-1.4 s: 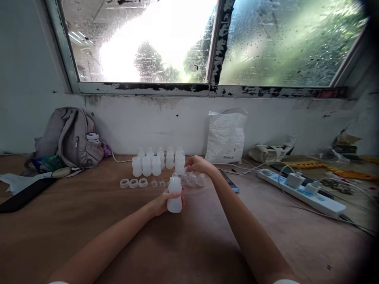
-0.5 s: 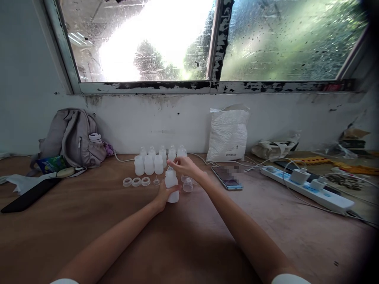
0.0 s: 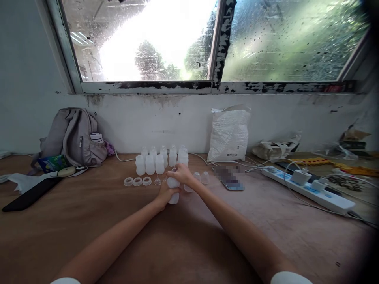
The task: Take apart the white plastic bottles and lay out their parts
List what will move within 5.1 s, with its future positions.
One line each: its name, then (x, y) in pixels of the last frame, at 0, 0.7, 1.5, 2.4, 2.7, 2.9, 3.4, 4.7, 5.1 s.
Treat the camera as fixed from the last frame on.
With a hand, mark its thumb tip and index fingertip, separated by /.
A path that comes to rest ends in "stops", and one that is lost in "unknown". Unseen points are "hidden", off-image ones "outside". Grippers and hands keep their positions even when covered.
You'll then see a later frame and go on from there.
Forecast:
white plastic bottle: (174, 192) (171, 193) (169, 189) (169, 189) (170, 189) (169, 188) (169, 189) (170, 188) (155, 186)
white screw collar ring: (172, 177) (173, 178) (169, 173) (168, 174) (169, 174) (168, 173) (169, 173) (169, 166) (172, 174)
left hand: (180, 190)/(178, 187) (177, 190)/(180, 188) (177, 187)/(177, 183) (177, 186)/(177, 182) (178, 187)/(177, 182) (178, 185)/(177, 181) (178, 185)/(177, 180) (179, 187)/(177, 182) (164, 186)/(160, 182)
right hand: (167, 174)/(175, 177) (166, 171)/(172, 176) (170, 174)/(169, 169) (169, 170)/(166, 159) (167, 172)/(164, 160) (165, 174)/(165, 158) (166, 174)/(167, 162) (168, 169)/(166, 161) (170, 178)/(169, 171)

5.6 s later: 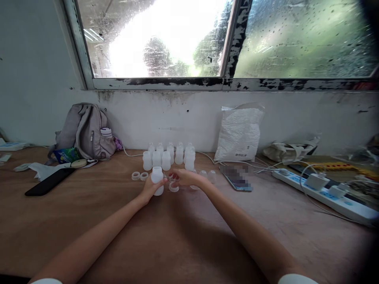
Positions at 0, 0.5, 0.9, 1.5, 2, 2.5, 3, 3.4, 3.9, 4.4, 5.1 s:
white plastic bottle: (158, 182) (162, 183) (175, 158) (175, 162) stops
clear silicone nipple: (174, 182) (174, 183) (174, 183) (174, 183) (174, 183) (173, 184) (174, 185) (175, 189) stops
left hand: (167, 180)/(162, 177) (172, 189)/(166, 175) (171, 185)/(166, 171) (173, 192)/(174, 182) (173, 193)/(173, 184) (173, 191)/(173, 182) (174, 191)/(172, 182) (175, 198)/(172, 187) (174, 194)/(170, 186) stops
right hand: (173, 186)/(169, 178) (167, 177)/(166, 176) (180, 155)/(180, 156) (177, 159)/(176, 155) (176, 165)/(176, 160) (175, 186)/(176, 184) (177, 185)/(177, 183) (175, 190)/(176, 188) stops

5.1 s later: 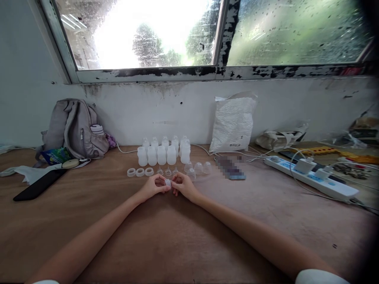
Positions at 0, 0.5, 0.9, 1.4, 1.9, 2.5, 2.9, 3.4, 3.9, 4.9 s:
white screw collar ring: (168, 184) (166, 183) (166, 183) (169, 181) (169, 184) (170, 184) (169, 180) (169, 179) (169, 179) (175, 175)
left hand: (171, 188)/(166, 182) (168, 184)/(164, 180) (168, 186)/(166, 181) (171, 188)/(168, 177) (171, 192)/(168, 180) (171, 192)/(171, 178) (171, 186)/(170, 174) (170, 184)/(168, 176) (171, 185)/(166, 178) (164, 183)/(164, 178)
right hand: (170, 183)/(173, 181) (170, 183)/(171, 182) (169, 184)/(170, 184) (171, 180)/(173, 179) (170, 184)/(172, 184) (171, 183)/(170, 184) (174, 179)/(171, 180) (173, 178)/(174, 179) (172, 179)/(171, 176) (175, 178)/(175, 170)

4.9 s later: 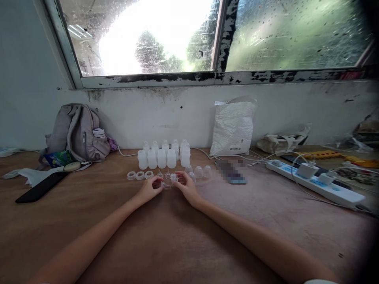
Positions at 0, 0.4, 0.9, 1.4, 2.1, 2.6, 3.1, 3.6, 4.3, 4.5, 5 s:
white screw collar ring: (174, 179) (173, 180) (172, 181) (171, 184) (164, 192) (130, 184) stops
white plastic bottle: (185, 159) (185, 159) (185, 159) (185, 159) (185, 159) (185, 159) (185, 159) (184, 159) (176, 157) (179, 163) (177, 181)
clear dome cap: (186, 147) (186, 147) (186, 147) (186, 147) (186, 147) (186, 147) (186, 147) (185, 147) (182, 144) (184, 149) (182, 163)
white screw collar ring: (185, 151) (185, 151) (185, 151) (185, 151) (185, 151) (185, 151) (185, 151) (185, 151) (180, 149) (181, 155) (181, 168)
left hand: (164, 187)/(164, 182) (157, 187)/(158, 182) (158, 184)/(159, 179) (159, 183)/(160, 179) (162, 198)/(163, 197) (130, 187)/(129, 186) (132, 186)/(133, 180) (168, 194)/(171, 190) (185, 163)/(175, 152) (184, 170)/(178, 159) (185, 178)/(186, 176)
right hand: (174, 182)/(175, 174) (172, 183)/(174, 175) (172, 184)/(172, 177) (171, 187)/(170, 178) (174, 192)/(167, 180) (174, 192)/(167, 182) (178, 180)/(171, 175) (186, 151)/(188, 143) (181, 145)/(181, 139) (179, 147)/(179, 143) (179, 150)/(177, 144)

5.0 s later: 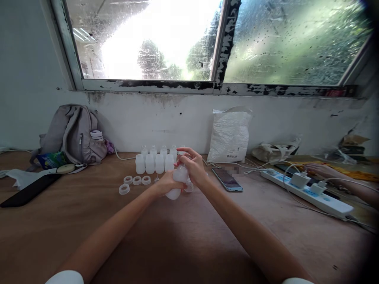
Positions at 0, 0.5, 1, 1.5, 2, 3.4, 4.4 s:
white plastic bottle: (176, 187) (165, 206) (171, 203) (166, 200) (163, 200) (172, 214) (155, 228)
clear dome cap: (182, 170) (175, 180) (179, 179) (186, 163) (200, 179) (198, 185) (198, 185)
white screw collar ring: (181, 174) (174, 186) (177, 187) (173, 185) (168, 181) (175, 193) (168, 207)
clear silicone nipple: hidden (177, 179) (179, 182) (175, 180) (169, 177) (176, 187) (174, 199)
left hand: (184, 185)/(185, 182) (172, 198)/(178, 198) (181, 204)/(183, 186) (171, 203)/(178, 191) (168, 194)/(174, 186) (180, 216)/(178, 210) (162, 226)/(169, 222)
right hand: (179, 156)/(177, 150) (170, 166)/(170, 164) (173, 172)/(179, 180) (183, 165)/(183, 165) (199, 181)/(201, 177) (166, 192)/(174, 191) (165, 223)/(161, 192)

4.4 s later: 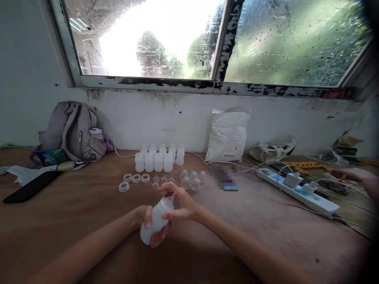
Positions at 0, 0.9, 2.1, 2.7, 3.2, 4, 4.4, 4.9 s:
white plastic bottle: (154, 225) (165, 205) (161, 193) (180, 159) (177, 164) stops
white screw collar ring: (166, 205) (167, 186) (172, 195) stops
clear silicone nipple: (172, 198) (168, 179) (172, 192) (171, 191) (171, 191) (175, 194) stops
left hand: (160, 223)/(167, 219) (175, 207)/(174, 200) (169, 195)/(165, 184) (173, 197)/(168, 185) (173, 200)/(171, 191) stops
right hand: (163, 220)/(159, 192) (175, 184)/(173, 173) (163, 196)/(164, 175) (179, 157)/(184, 149) (176, 162)/(180, 153) (177, 191)/(177, 191) (174, 196)/(175, 194) (174, 197)/(176, 197)

